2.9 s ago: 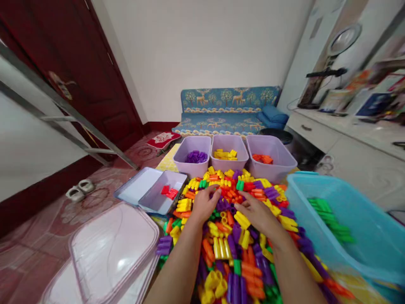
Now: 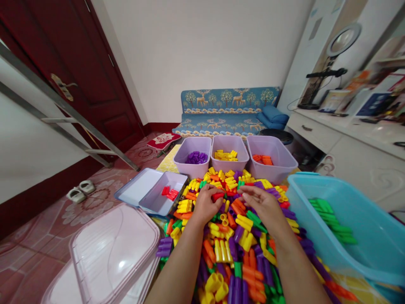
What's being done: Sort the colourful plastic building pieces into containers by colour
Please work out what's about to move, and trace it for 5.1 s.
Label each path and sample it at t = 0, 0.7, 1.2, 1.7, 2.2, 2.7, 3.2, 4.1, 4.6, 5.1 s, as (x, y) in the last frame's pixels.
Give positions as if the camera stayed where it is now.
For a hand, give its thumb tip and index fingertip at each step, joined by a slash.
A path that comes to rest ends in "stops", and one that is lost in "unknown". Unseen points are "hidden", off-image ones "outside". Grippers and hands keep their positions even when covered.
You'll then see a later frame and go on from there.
red building piece: (218, 196) (219, 189) (220, 193) (166, 193) (156, 203) stops
orange building piece: hidden hidden hidden hidden hidden (228, 196) (236, 205) (258, 156) hidden hidden
orange building piece: hidden hidden hidden hidden (219, 197) (218, 194) (206, 185) (212, 185) (228, 194) (267, 159)
left hand: (220, 199)/(225, 193) (216, 187)/(221, 181) (221, 190)/(220, 186) (171, 184)/(186, 173) (224, 198)/(222, 183) (222, 197)/(224, 193) (209, 183)/(209, 181) (213, 186)/(210, 179) (227, 197)/(223, 189) (214, 184)/(215, 185)
right hand: (243, 193)/(240, 188) (229, 203)/(225, 189) (227, 207)/(221, 191) (231, 201)/(227, 190) (240, 206)/(239, 200) (231, 206)/(226, 194) (234, 204)/(229, 203) (265, 184)/(268, 169) (229, 199)/(227, 190) (270, 183)/(274, 167)

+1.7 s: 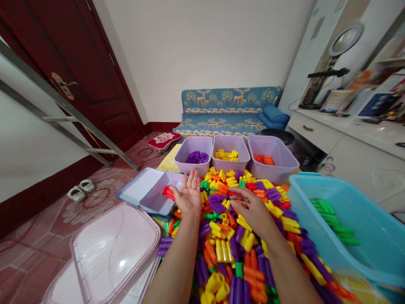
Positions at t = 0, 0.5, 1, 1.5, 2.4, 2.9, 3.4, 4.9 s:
red building piece: (168, 193) (157, 202) stops
orange building piece: hidden hidden (230, 197) (238, 205) (260, 156) hidden hidden hidden
orange building piece: hidden (221, 197) (219, 194) (207, 185) (214, 184) (230, 194) (270, 159) hidden
left hand: (172, 184)/(187, 173) (225, 198)/(224, 183) (223, 197)/(226, 193) (210, 183)/(210, 180) (215, 186)/(211, 179) (228, 197)/(225, 189) (216, 184)/(217, 185) (232, 201)/(231, 195)
right hand: (233, 201)/(229, 190) (241, 206)/(240, 200) (233, 206)/(228, 194) (236, 204)/(230, 203) (267, 184)/(271, 169) (231, 199)/(229, 190) (272, 183)/(276, 167) (246, 190)/(248, 184)

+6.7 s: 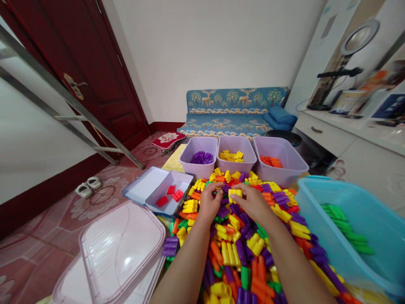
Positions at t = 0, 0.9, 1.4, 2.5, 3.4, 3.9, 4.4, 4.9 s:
red building piece: hidden (239, 199) (242, 206) (233, 194) (172, 190) stops
red building piece: hidden hidden (250, 206) (243, 194) (243, 196) (194, 176) (180, 185) (180, 185)
left hand: (222, 192)/(225, 185) (220, 194)/(225, 185) (220, 194)/(225, 186) (229, 193)/(231, 187) (230, 192)/(228, 181) (190, 179)/(192, 171) (229, 191)/(225, 183) (228, 201)/(231, 192)
right hand: (233, 195)/(230, 189) (245, 206)/(231, 194) (241, 209)/(237, 202) (238, 195)/(236, 191) (238, 196)/(238, 194) (243, 194)/(243, 181) (255, 197)/(257, 185) (250, 206)/(247, 197)

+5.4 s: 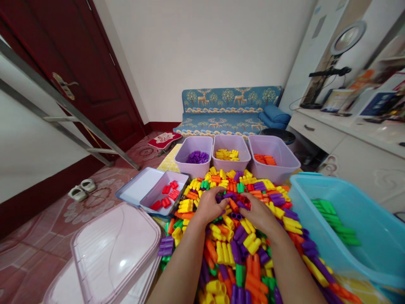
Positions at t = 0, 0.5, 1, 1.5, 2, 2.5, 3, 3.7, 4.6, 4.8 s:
red building piece: (244, 203) (235, 195) (234, 196) (240, 208) (264, 155) hidden hidden hidden hidden hidden
purple building piece: (220, 198) (222, 193) (218, 192) (216, 192) (220, 193) (222, 195) (222, 190) (202, 156) hidden hidden
left hand: (226, 200)/(227, 193) (230, 199)/(229, 185) (227, 193)/(226, 182) (223, 193)/(225, 186) (220, 200)/(225, 184) (225, 199)/(229, 183) (224, 190)/(223, 185) (209, 158)/(200, 147) (228, 195)/(232, 196) (230, 197)/(232, 198)
right hand: (241, 207)/(241, 195) (235, 203)/(234, 186) (236, 198)/(235, 191) (239, 210)/(236, 209) (261, 184)/(263, 173) (227, 200)/(223, 192) (238, 191)/(238, 184) (237, 193)/(234, 190) (233, 199)/(232, 188) (234, 198)/(233, 194)

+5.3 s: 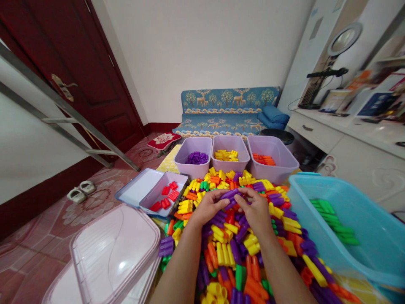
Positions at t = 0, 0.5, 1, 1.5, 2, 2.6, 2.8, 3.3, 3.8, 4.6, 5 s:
purple building piece: (225, 197) (225, 196) (202, 160) hidden hidden hidden hidden hidden hidden hidden hidden
purple building piece: (234, 194) (241, 192) (237, 195) (240, 193) (244, 204) hidden hidden hidden hidden hidden hidden
yellow building piece: hidden hidden hidden hidden hidden hidden hidden (227, 200) (228, 199) (242, 202) (229, 152)
yellow building piece: hidden hidden hidden hidden (222, 201) (221, 204) (219, 200) (222, 198) (223, 191) stops
left hand: (231, 202)/(234, 193) (229, 198)/(230, 191) (205, 164)/(202, 154) (222, 191)/(225, 188) (223, 204)/(226, 197) (223, 210)/(229, 200) (221, 202)/(225, 198) (231, 204)/(230, 194) (226, 195)/(227, 187) unknown
right hand: (235, 195)/(236, 192) (244, 192)/(244, 190) (241, 195)/(241, 193) (243, 193)/(243, 189) (238, 202)/(238, 199) (240, 221)/(235, 210) (237, 232)/(230, 220) (236, 205)/(231, 191) (229, 202)/(228, 187) (239, 205)/(235, 201) (248, 188)/(254, 168)

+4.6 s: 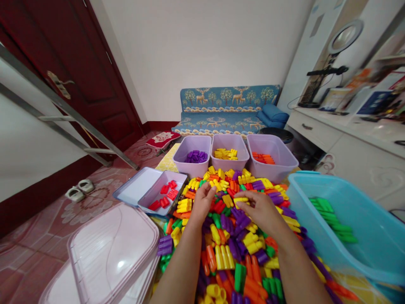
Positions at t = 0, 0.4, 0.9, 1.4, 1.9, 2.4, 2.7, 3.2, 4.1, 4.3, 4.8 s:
yellow building piece: (241, 201) (229, 151) hidden hidden hidden hidden hidden hidden hidden hidden hidden
yellow building piece: (220, 190) (219, 191) (232, 196) (239, 150) hidden hidden hidden hidden hidden hidden hidden
purple building piece: hidden hidden hidden hidden (221, 194) (229, 194) (224, 196) (213, 182) hidden hidden hidden
red building piece: hidden hidden hidden hidden hidden (239, 208) (237, 207) (236, 205) (216, 188) (187, 176) (168, 187)
right hand: (238, 203)/(235, 199) (247, 187)/(254, 167) (234, 196)/(231, 190) (248, 189)/(254, 171) (243, 202)/(244, 188) (236, 212)/(231, 188) (233, 213)/(225, 187) (230, 207)/(226, 192) (233, 206)/(224, 188) (238, 196)/(234, 186) (234, 207)/(229, 196)

